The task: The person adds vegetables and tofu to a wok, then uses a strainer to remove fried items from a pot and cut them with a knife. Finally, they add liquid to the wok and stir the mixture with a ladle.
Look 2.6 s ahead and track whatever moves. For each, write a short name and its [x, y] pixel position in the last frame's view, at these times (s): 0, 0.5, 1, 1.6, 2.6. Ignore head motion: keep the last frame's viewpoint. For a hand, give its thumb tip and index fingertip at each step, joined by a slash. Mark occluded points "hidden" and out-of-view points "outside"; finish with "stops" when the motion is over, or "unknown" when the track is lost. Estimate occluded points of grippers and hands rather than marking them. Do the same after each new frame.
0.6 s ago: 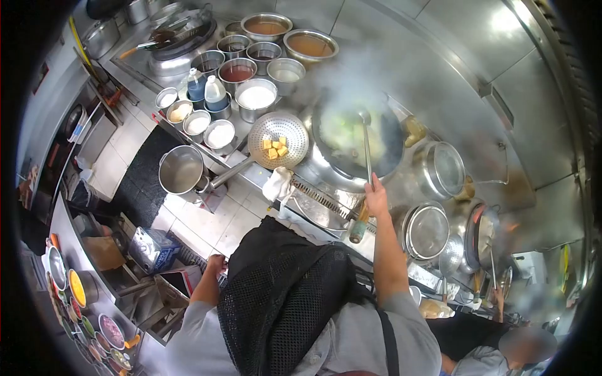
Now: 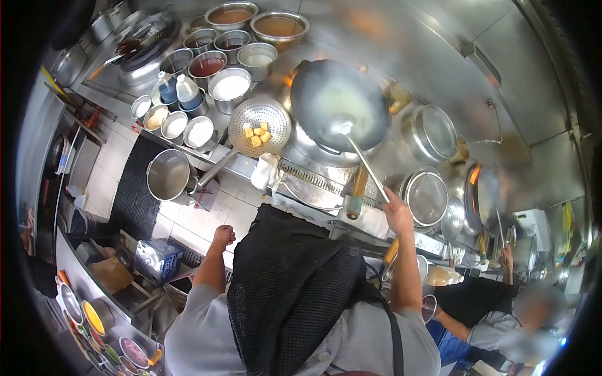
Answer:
long-handled metal ladle: [363, 160] [395, 167] [356, 125] [381, 162] [382, 193]
left hand: [232, 229]/[233, 230] [233, 237]/[234, 239] [232, 243]/[234, 244] [236, 236]/[236, 239] [238, 229]/[240, 228]
right hand: [385, 206]/[388, 188] [421, 210]/[422, 193] [365, 165]/[371, 152] [385, 208]/[390, 197] [362, 232]/[378, 219]

